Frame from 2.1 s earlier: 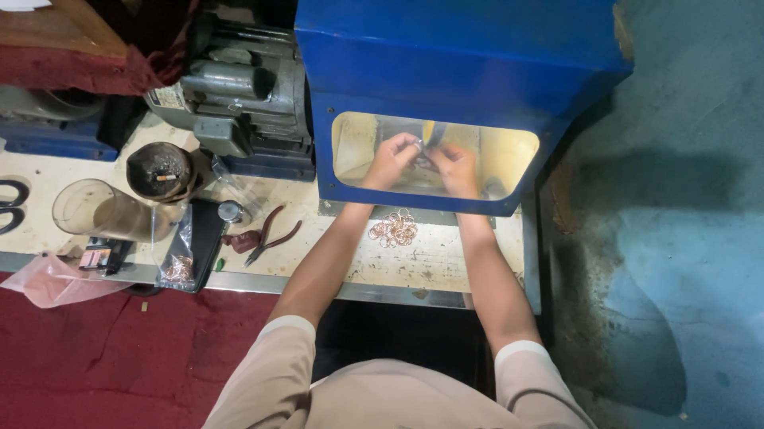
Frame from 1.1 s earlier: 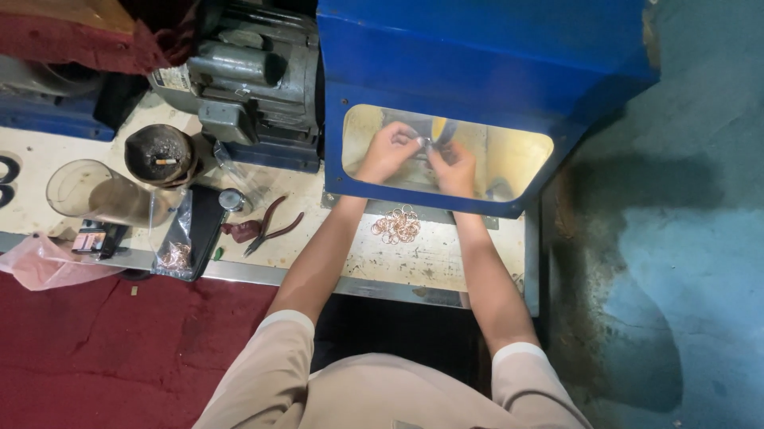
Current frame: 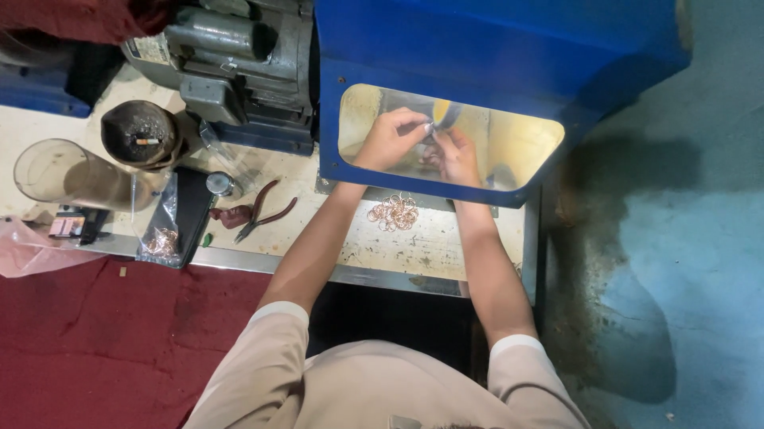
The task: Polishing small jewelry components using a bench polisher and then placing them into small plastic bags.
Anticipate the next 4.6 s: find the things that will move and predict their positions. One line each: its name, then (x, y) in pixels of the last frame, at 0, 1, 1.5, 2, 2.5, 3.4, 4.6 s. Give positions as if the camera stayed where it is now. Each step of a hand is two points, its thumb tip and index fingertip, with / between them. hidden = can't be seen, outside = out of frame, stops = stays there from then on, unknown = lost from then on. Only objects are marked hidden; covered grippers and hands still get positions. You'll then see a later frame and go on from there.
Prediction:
small metal ring: hidden hidden hidden (384, 212) (388, 238) (410, 254) (425, 144)
left hand: (430, 127)/(430, 119) (427, 124)/(430, 117) (382, 94)/(395, 102) (394, 98)/(405, 104) (399, 102)/(409, 109) (400, 105)/(408, 113) (422, 141)/(426, 150)
right hand: (430, 128)/(430, 131) (430, 129)/(429, 129) (397, 192)/(396, 199) (388, 213)/(389, 215) (386, 236)/(378, 245) (409, 255)/(395, 262) (438, 140)/(441, 144)

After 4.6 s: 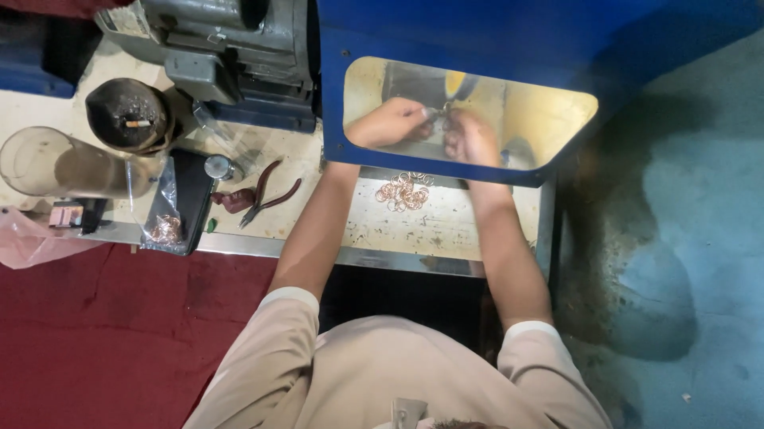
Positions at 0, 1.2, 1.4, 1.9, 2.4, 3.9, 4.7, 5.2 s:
small metal ring: (437, 116) hidden hidden (408, 83) (430, 95) (439, 97) stops
left hand: (434, 112)/(438, 121) (401, 62)/(387, 57) (403, 68)/(390, 66) (414, 84)/(406, 76) (433, 92)/(431, 80) (442, 99)/(440, 84) (445, 102)/(443, 93) (442, 97)/(440, 83)
right hand: (451, 110)/(454, 115) (395, 70)/(396, 75) (420, 81)/(422, 89) (440, 103)/(475, 84) (429, 96)/(434, 94) (438, 99)/(440, 103) (439, 103)/(445, 112) (439, 99)/(442, 105)

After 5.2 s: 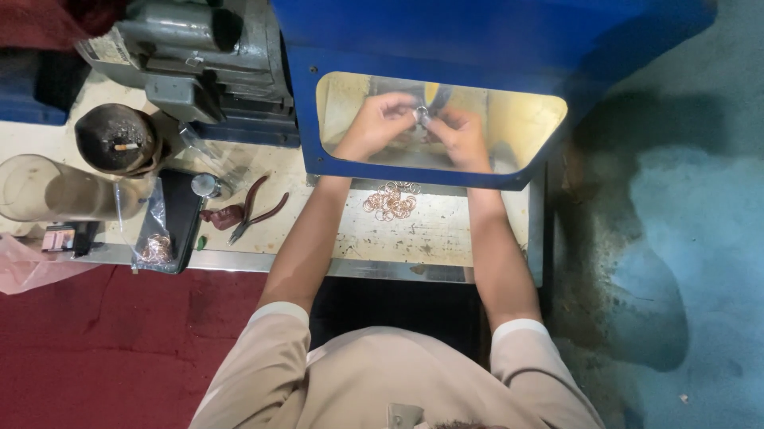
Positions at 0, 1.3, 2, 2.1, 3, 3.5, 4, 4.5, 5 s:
left hand: (421, 115)/(419, 101) (421, 110)/(422, 107) (422, 110)/(423, 106) (419, 104)/(424, 104) (420, 107)/(426, 108) stops
right hand: (419, 116)/(423, 122) (427, 115)/(428, 114) (429, 112)/(434, 114) (428, 112)/(436, 113) (424, 111)/(421, 110) (426, 115)/(429, 119) stops

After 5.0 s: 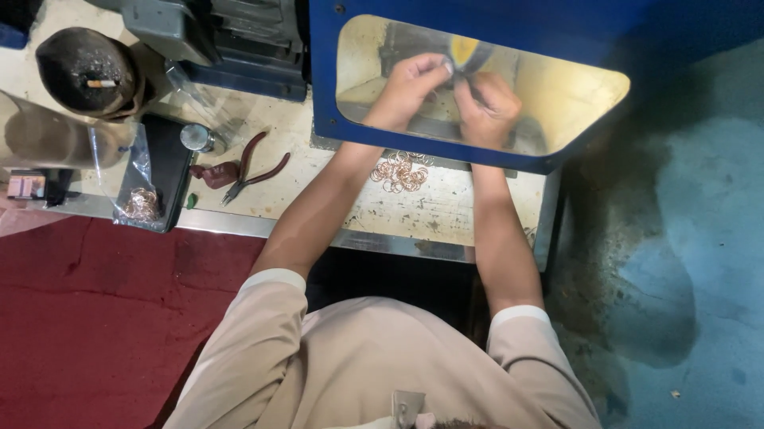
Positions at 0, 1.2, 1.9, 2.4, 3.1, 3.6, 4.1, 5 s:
small metal ring: (454, 69) (464, 77) (451, 68) (449, 74) (450, 72) (434, 96) hidden hidden
left hand: (452, 69)/(458, 69) (456, 77)/(458, 71) (450, 65)/(455, 64) (441, 72)/(441, 69) (447, 69)/(452, 81) (403, 43)/(414, 47) (400, 31)/(400, 51) (439, 72)/(445, 73)
right hand: (457, 74)/(456, 82) (459, 83)/(464, 73) (457, 75)/(454, 82) (451, 77)/(451, 74) (454, 75)/(451, 80) (440, 100)/(432, 96) (404, 154)/(402, 157) (444, 82)/(448, 81)

